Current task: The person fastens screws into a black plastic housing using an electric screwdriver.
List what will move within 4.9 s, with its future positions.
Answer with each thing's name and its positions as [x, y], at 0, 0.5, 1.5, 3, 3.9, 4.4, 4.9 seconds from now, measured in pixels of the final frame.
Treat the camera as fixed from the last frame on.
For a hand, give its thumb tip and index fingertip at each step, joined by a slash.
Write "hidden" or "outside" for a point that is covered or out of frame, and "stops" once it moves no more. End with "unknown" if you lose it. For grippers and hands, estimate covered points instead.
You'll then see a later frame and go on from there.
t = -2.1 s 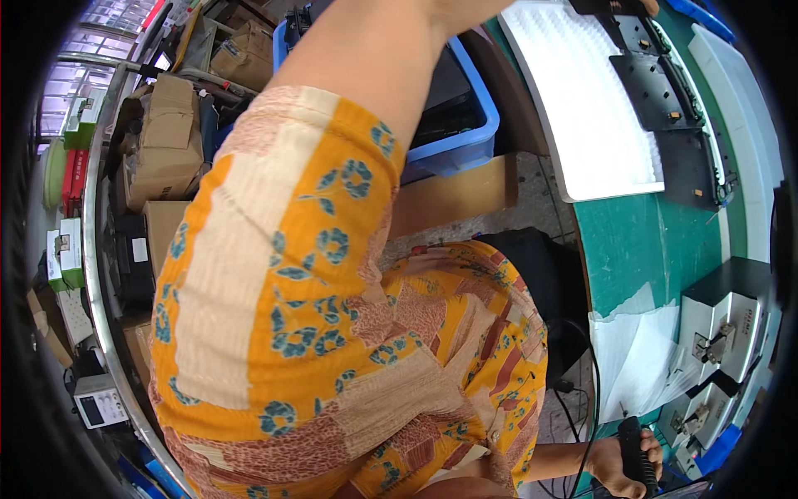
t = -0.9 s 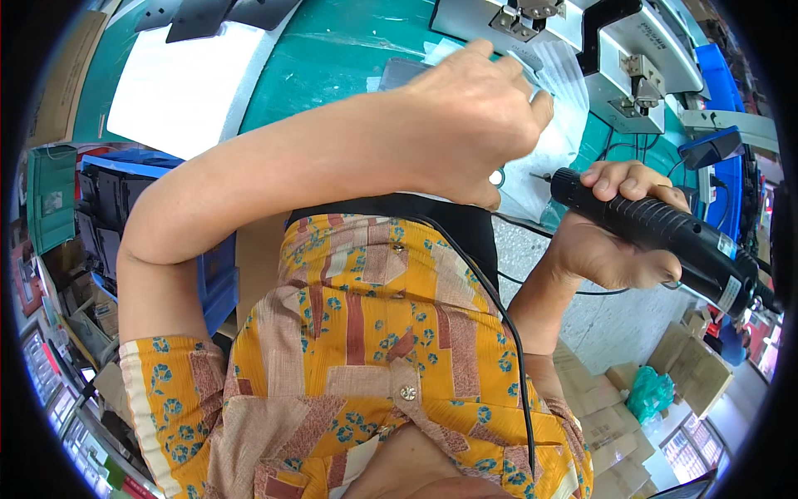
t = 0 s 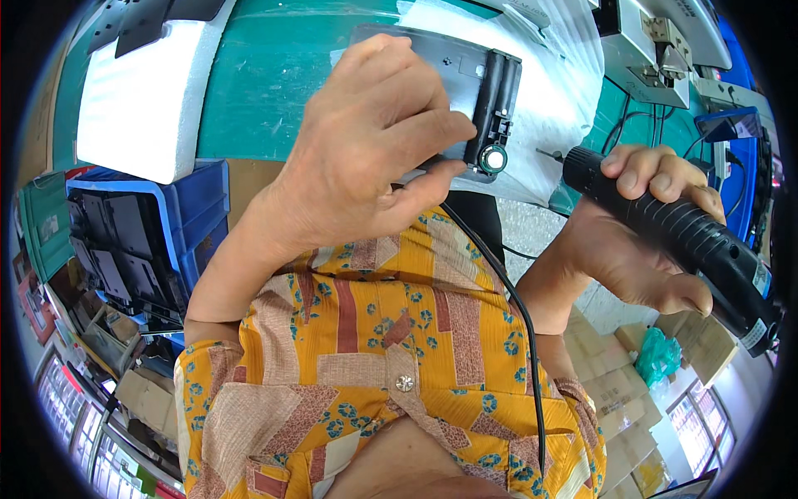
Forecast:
black plastic housing: [443, 97] [438, 93] [433, 104] [441, 79] stops
left hand: [432, 160]/[462, 129] [468, 168]/[495, 160] [436, 154]/[455, 143] [465, 181]/[503, 168] [480, 182]/[513, 172] unknown
right hand: [692, 349]/[710, 201] [681, 364]/[713, 210] [690, 353]/[708, 204] unknown

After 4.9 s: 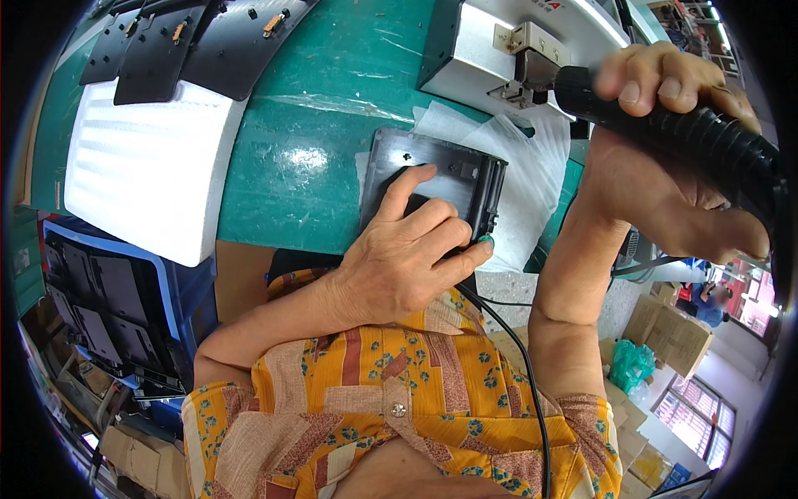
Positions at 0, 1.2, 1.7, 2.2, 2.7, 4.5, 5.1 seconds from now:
black electric screwdriver: [671, 130] [616, 263] [606, 265] [606, 265] [600, 273] [701, 182] [698, 160]
right hand: [745, 294]/[733, 113] [684, 361]/[670, 244] [674, 371]/[657, 252] [673, 377]/[657, 250] [664, 397]/[638, 258] unknown

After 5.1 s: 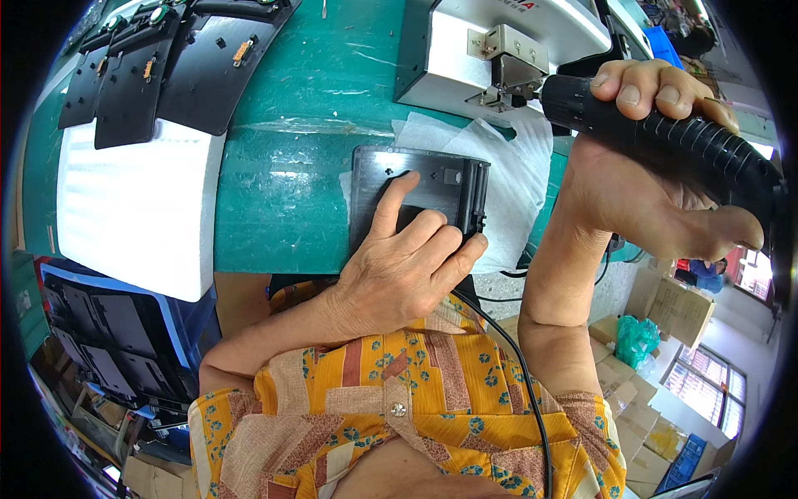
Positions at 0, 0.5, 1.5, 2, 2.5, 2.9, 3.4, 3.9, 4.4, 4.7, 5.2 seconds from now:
black electric screwdriver: [663, 138] [663, 137] [587, 296] [580, 302] [574, 300] [569, 318] [567, 330] [597, 291] [587, 284] [597, 283] [603, 278]
right hand: [734, 298]/[728, 144] [731, 302]/[727, 134] [636, 402]/[627, 283] [632, 408]/[619, 290] [626, 408]/[612, 284] [595, 433]/[601, 304] [577, 446]/[595, 313] [635, 397]/[635, 274] [630, 374]/[617, 265] [635, 363]/[626, 264] [638, 359]/[633, 257]

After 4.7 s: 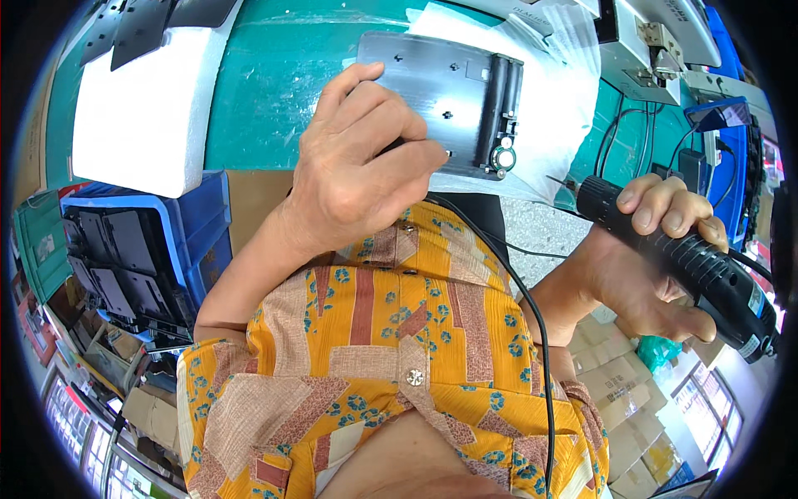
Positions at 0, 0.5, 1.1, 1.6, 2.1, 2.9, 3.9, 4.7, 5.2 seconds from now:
black electric screwdriver: [673, 253] [678, 249] [676, 248] [673, 240] [661, 226] [657, 221] [670, 239] [663, 233] [660, 229]
right hand: [692, 373]/[712, 235] [693, 367]/[719, 229] [691, 367]/[715, 224] [690, 368]/[713, 219] [685, 372]/[704, 214] [691, 365]/[701, 209] [695, 356]/[710, 209] [692, 357]/[703, 211] [686, 361]/[695, 209]

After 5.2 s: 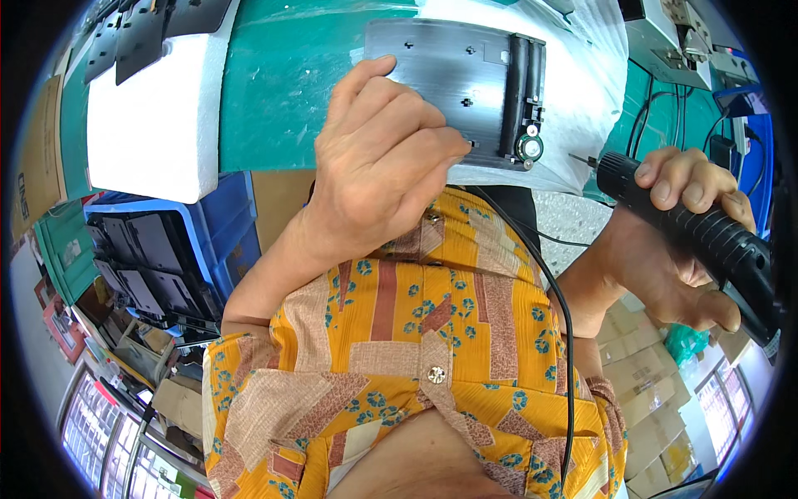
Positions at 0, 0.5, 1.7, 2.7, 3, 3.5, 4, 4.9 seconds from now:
black electric screwdriver: [693, 227] [701, 226] [697, 243] [696, 235] [695, 235] [692, 236] [697, 233] [697, 229]
left hand: [438, 150]/[454, 143] [449, 149]/[465, 141] [445, 144]/[458, 138] [441, 136]/[447, 132] [442, 130]/[448, 125] [446, 124]/[455, 125] [443, 126]/[449, 127] [445, 121]/[444, 125]
right hand: [710, 371]/[730, 210] [726, 349]/[735, 205] [714, 352]/[725, 220] [706, 350]/[726, 207] [704, 350]/[724, 210] [705, 352]/[724, 210] [712, 347]/[725, 211] [717, 338]/[730, 199]

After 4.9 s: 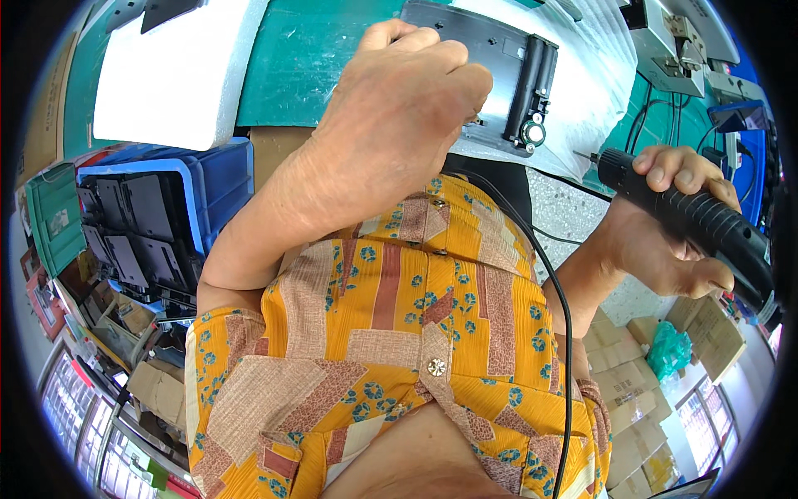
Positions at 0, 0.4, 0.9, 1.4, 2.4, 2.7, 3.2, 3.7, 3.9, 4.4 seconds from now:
black electric screwdriver: [692, 218] [689, 219] [698, 219] [751, 262] hidden hidden [707, 203] [658, 175] [650, 169] [654, 176]
left hand: [459, 103]/[459, 105] [462, 105]/[459, 107] [465, 101]/[470, 101] [443, 121]/[451, 122] [445, 116]/[444, 116] [446, 119]/[445, 119] [462, 110]/[461, 110] [468, 98]/[466, 94] [466, 116]/[461, 113] unknown
right hand: [713, 324]/[722, 190] [716, 319]/[716, 195] [719, 321]/[722, 194] [741, 354]/[769, 239] unknown

